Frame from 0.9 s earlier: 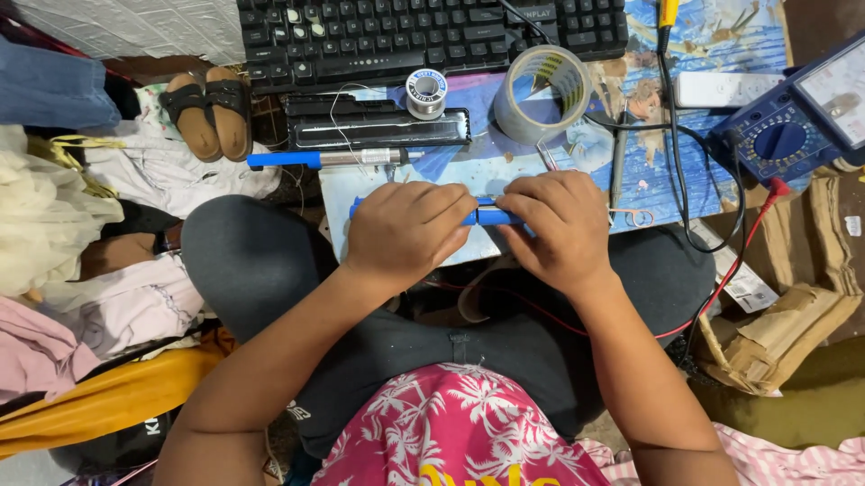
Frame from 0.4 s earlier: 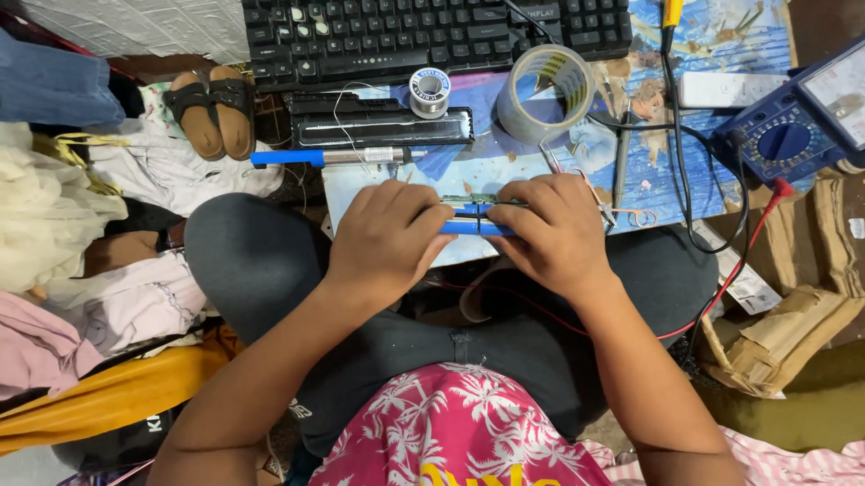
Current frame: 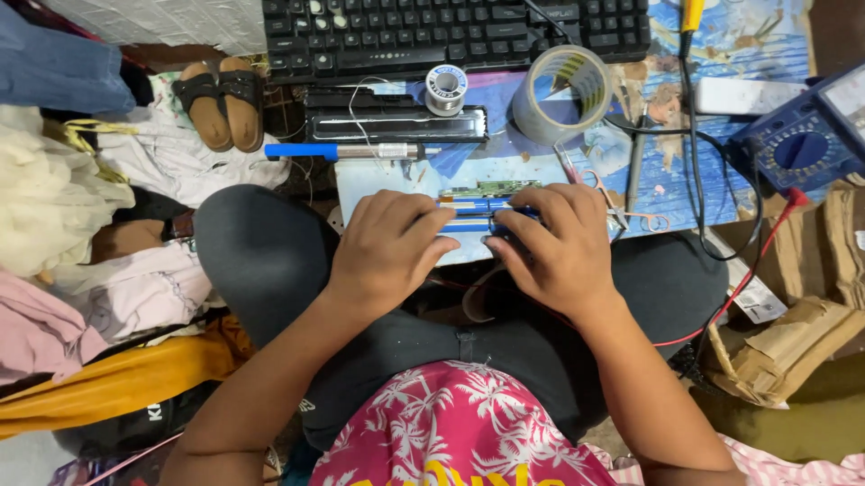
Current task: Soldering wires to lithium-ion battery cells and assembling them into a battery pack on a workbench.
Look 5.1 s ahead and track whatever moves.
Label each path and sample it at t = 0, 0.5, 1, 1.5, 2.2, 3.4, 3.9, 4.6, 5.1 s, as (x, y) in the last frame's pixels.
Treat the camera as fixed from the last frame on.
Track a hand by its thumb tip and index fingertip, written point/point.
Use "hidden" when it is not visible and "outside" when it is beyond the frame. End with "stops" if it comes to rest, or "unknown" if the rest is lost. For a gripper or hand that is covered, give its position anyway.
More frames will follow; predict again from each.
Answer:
blue battery cell pack with green circuit board: (481, 215) (475, 212) (475, 210) (474, 209) (477, 212) (465, 215) stops
left hand: (451, 237)/(449, 215) (453, 236)/(445, 197) (444, 228)/(450, 211) (444, 227)/(458, 213) (443, 230)/(453, 216) (410, 233)/(424, 218) (419, 240)/(400, 218) (423, 235)/(404, 218) (423, 233)/(414, 218)
right hand: (493, 240)/(495, 215) (463, 242)/(486, 216) (459, 237)/(486, 211) (464, 233)/(487, 214) (469, 233)/(488, 215) (466, 235)/(484, 215) (499, 237)/(532, 217) (501, 231)/(521, 216) (479, 235)/(494, 216)

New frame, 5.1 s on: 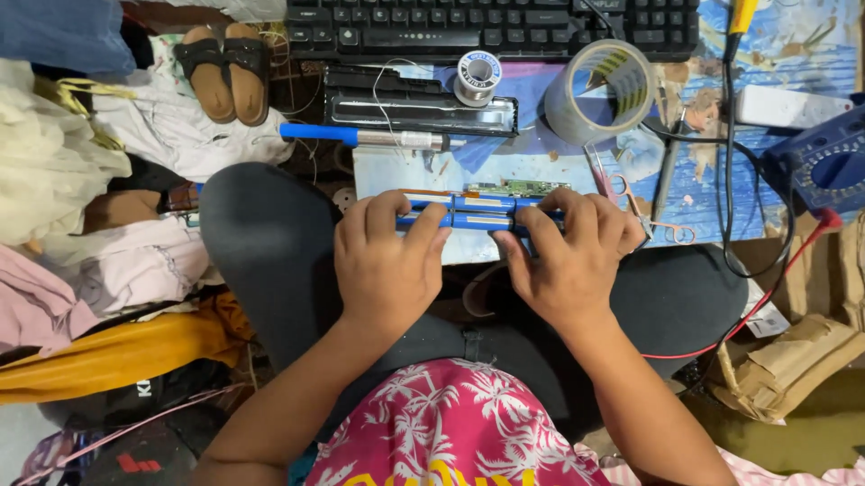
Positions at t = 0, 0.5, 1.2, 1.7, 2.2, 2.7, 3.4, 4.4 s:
blue battery cell pack with green circuit board: (487, 212) (487, 210) (454, 206) (459, 206) (470, 201) (492, 207) (492, 208) (494, 215)
left hand: (443, 228)/(434, 211) (439, 221)/(451, 207) (422, 221)/(409, 201) (439, 223)/(437, 201) (451, 215)/(452, 201) (447, 215)/(455, 192) (449, 213)/(460, 204) (452, 233)/(456, 203)
right hand: (503, 235)/(520, 216) (503, 233)/(514, 215) (441, 238)/(450, 209) (461, 231)/(477, 207) (466, 225)/(479, 205) (549, 231)/(555, 216) (548, 225)/(552, 219) (549, 236)/(561, 225)

